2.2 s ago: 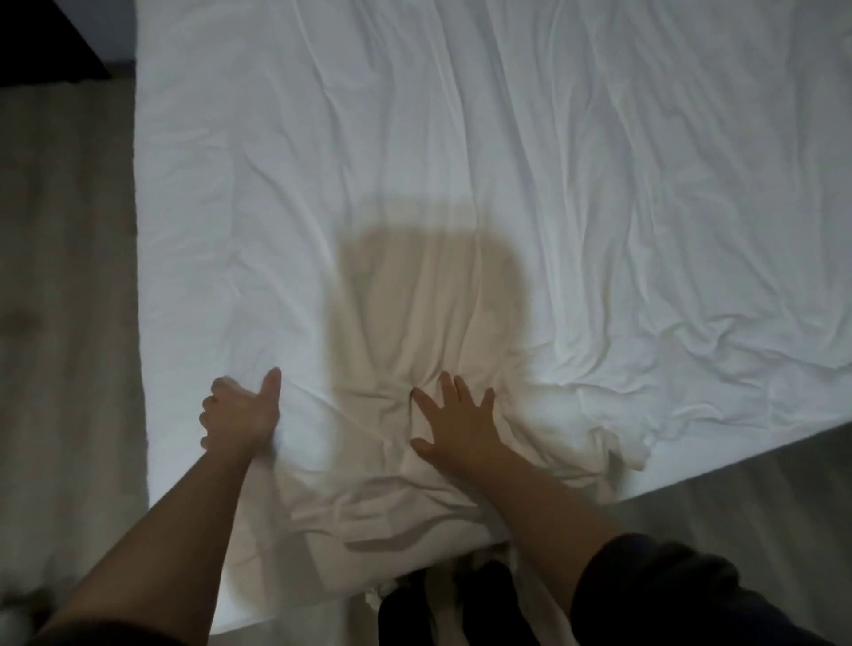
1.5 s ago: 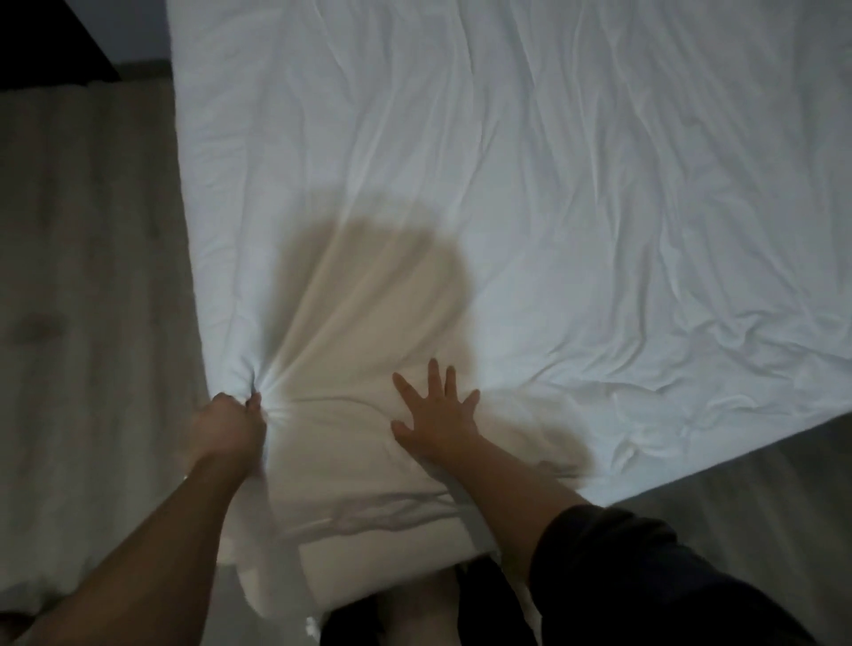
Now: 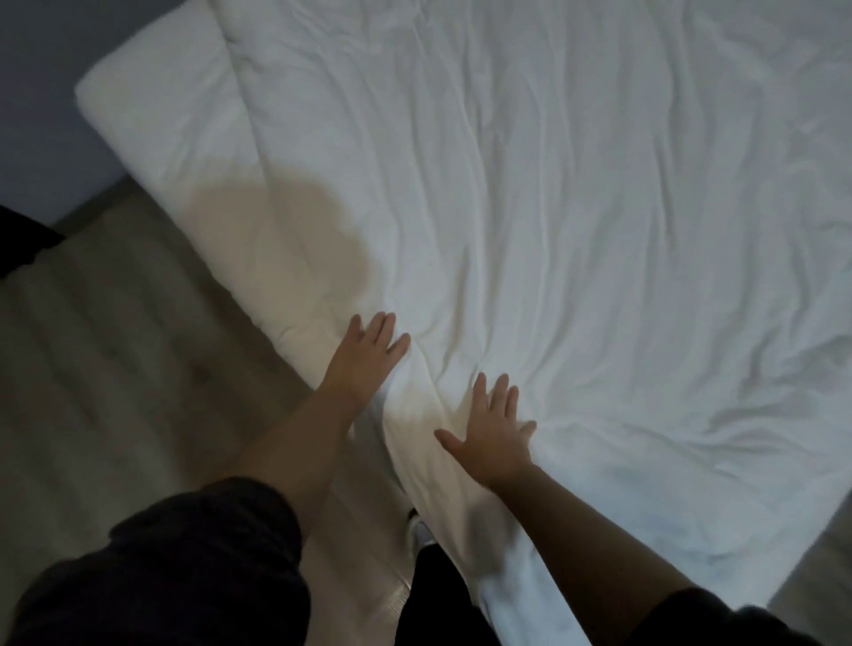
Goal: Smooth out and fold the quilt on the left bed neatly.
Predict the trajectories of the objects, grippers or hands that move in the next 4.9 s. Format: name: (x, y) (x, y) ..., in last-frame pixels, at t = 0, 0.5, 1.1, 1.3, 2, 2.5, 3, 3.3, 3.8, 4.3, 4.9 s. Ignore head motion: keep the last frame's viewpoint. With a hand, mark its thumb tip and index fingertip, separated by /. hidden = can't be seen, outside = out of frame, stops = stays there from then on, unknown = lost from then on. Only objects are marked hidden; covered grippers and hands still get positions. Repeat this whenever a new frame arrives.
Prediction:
white quilt: (559, 253) (526, 228) (494, 199) (471, 176) (360, 59) (356, 24) (319, 4) (307, 27) (308, 70) (331, 75) (353, 120)
left hand: (374, 366)/(397, 339) (341, 282)/(351, 280) (298, 344)/(317, 331) (247, 316)/(272, 300) (179, 102)/(214, 79) (264, 85)/(278, 42) (146, 93)/(168, 93) (136, 100)/(145, 100) (103, 159)/(130, 153) (174, 206)/(207, 199) (201, 217)/(220, 218)
right hand: (437, 424)/(484, 370) (382, 395)/(427, 346) (365, 394)/(375, 372) (304, 362)/(334, 320) (251, 177)/(263, 146) (291, 92)/(293, 94) (211, 126)/(216, 123) (199, 133)/(212, 128) (164, 189)/(177, 191) (202, 234)/(232, 193) (263, 274)/(284, 251)

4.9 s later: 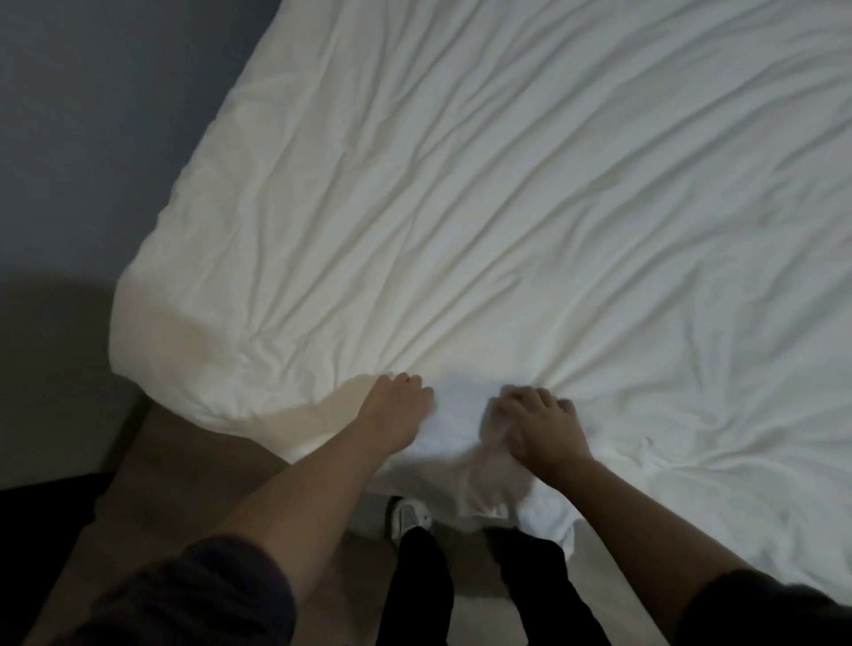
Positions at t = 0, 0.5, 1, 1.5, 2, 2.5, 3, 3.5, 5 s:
white quilt: (519, 240) (644, 239) (671, 250) (788, 269) outside (752, 162) (586, 179) (679, 193) (667, 264)
left hand: (411, 407)/(420, 397) (635, 464)/(633, 394) (752, 491)/(751, 406) outside outside (716, 333)/(694, 344) (703, 364)/(647, 332) (746, 395)/(752, 391) (617, 429)/(589, 461)
right hand: (507, 430)/(498, 394) (725, 478)/(722, 403) (836, 476)/outside outside outside (841, 220)/(835, 215) (727, 294)/(685, 264) (770, 263)/(747, 259) (672, 277)/(656, 267)

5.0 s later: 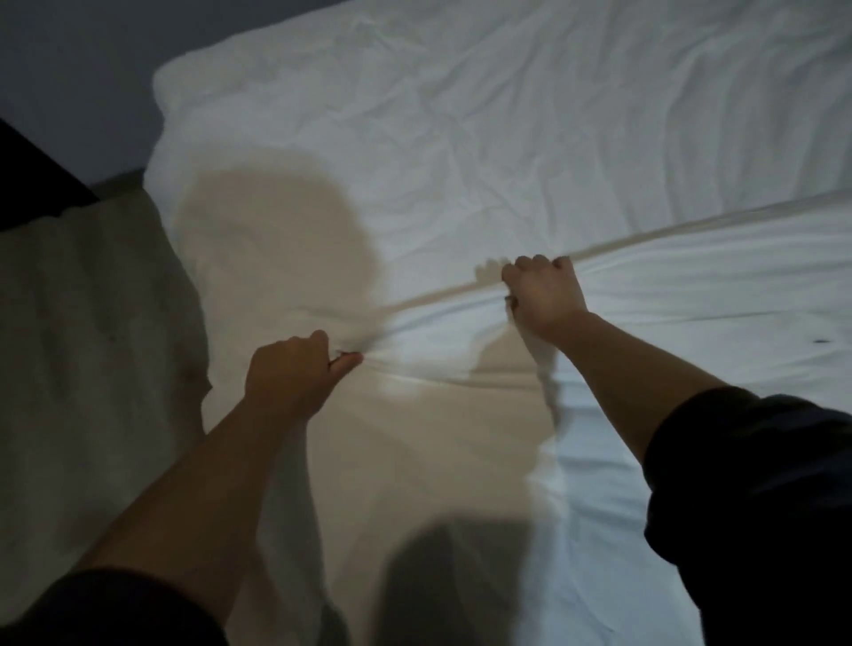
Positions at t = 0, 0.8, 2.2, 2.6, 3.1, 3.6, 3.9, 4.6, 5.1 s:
white quilt: (506, 266) (658, 153) (658, 153) (658, 153) (658, 153) outside outside outside outside
left hand: (356, 361)/(313, 365) (713, 481)/(645, 440) outside outside outside outside outside outside outside
right hand: (512, 293)/(510, 279) (772, 426)/(763, 384) outside outside outside outside outside outside outside

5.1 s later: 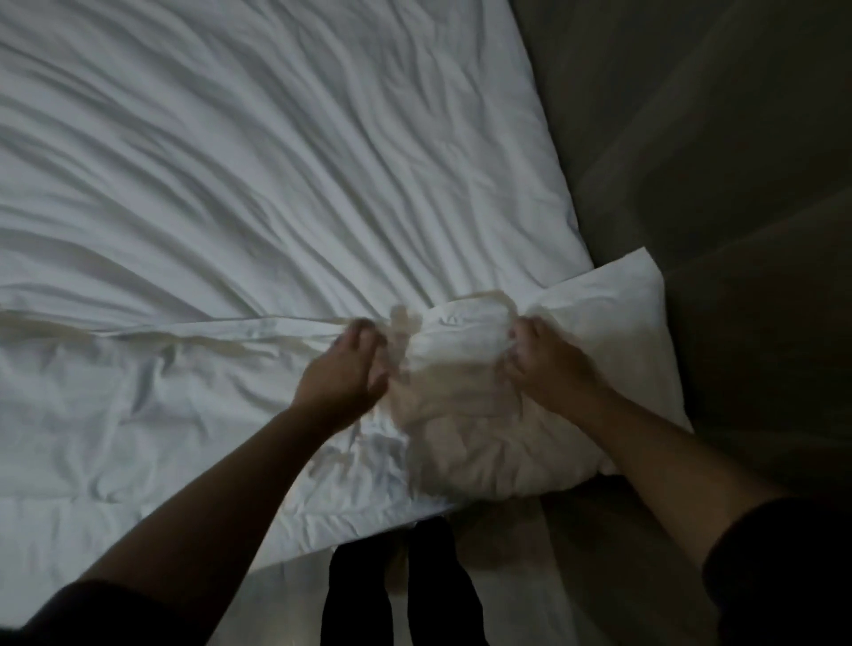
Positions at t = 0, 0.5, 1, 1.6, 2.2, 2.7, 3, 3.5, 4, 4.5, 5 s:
white quilt: (306, 253) (325, 152) (319, 144) (311, 86) (320, 56) (307, 91) (295, 105) (261, 156) (96, 180) outside outside
left hand: (396, 375)/(385, 342) (352, 191)/(339, 189) (390, 213)/(368, 171) (334, 108)/(323, 115) (357, 97)/(339, 64) (396, 201)/(381, 176) (364, 330)/(370, 290) (391, 385)/(403, 363) (52, 406)/(85, 356) outside/(18, 389) outside
right hand: (501, 358)/(508, 337) (523, 184)/(520, 171) (460, 202)/(473, 168) (507, 116)/(507, 109) (434, 92)/(451, 61) (482, 189)/(487, 172) (515, 317)/(509, 285) (562, 397)/(565, 344) (226, 381)/(223, 346) (138, 405)/(156, 367) (105, 146)/(105, 150)

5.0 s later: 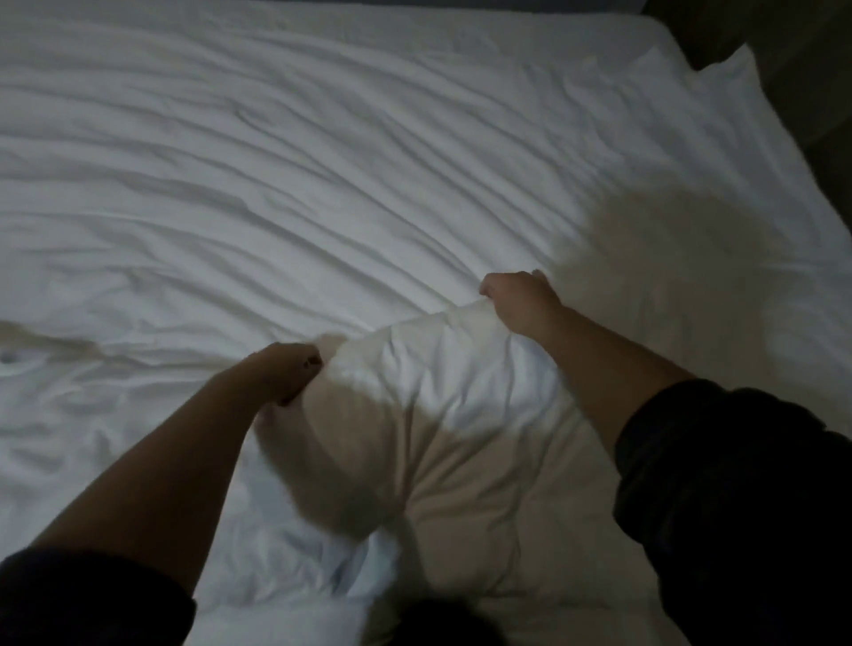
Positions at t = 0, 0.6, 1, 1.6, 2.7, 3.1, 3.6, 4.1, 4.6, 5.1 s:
white quilt: (399, 280) (385, 272) (396, 238) (307, 261) (211, 275) (168, 309) (200, 368) (319, 360) (556, 352) (651, 364)
left hand: (317, 359)/(314, 363) (338, 372)/(330, 384) (353, 271)/(338, 247) (176, 292)/(163, 302) (161, 300)/(142, 269) (177, 482)/(190, 425) (55, 611)/(97, 571) (328, 621)/(309, 524) (576, 547)/(579, 506) (639, 591)/(650, 555)
right hand: (501, 292)/(481, 289) (493, 291)/(491, 290) (475, 262)/(481, 233) (340, 286)/(340, 272) (268, 298)/(277, 268) (245, 468)/(284, 418) (361, 570)/(362, 545) (435, 559)/(451, 514) (665, 520)/(664, 470) outside

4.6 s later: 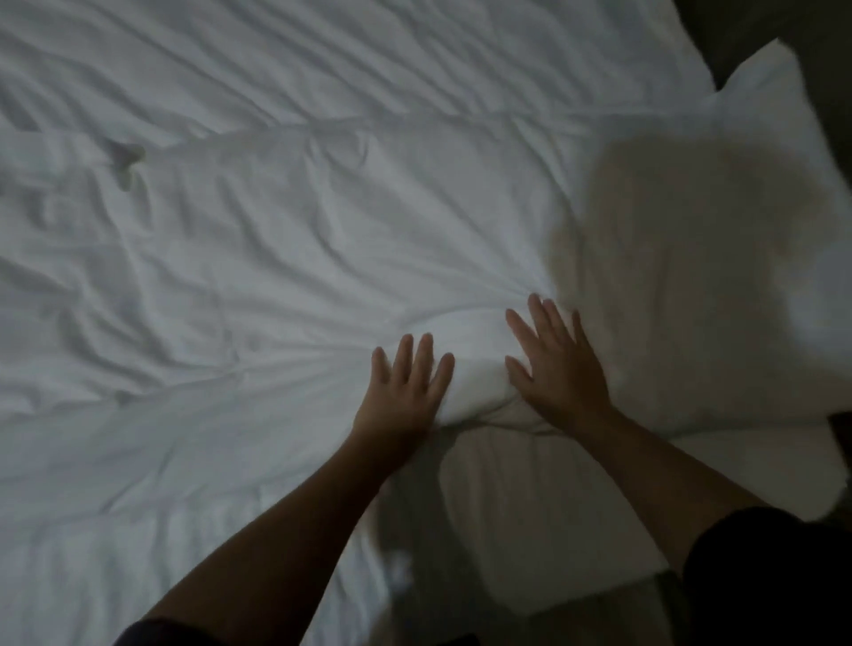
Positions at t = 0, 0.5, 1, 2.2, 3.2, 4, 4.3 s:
white quilt: (386, 200) (507, 198) (489, 158) (390, 87) (80, 203) outside outside
left hand: (421, 398)/(428, 361) (473, 424)/(491, 394) (441, 304)/(433, 267) (362, 170)/(343, 138) (90, 400)/(81, 349) outside outside
right hand: (509, 361)/(513, 318) (715, 374)/(686, 337) (649, 316)/(643, 316) (504, 161)/(507, 147) (243, 385)/(264, 340) outside outside

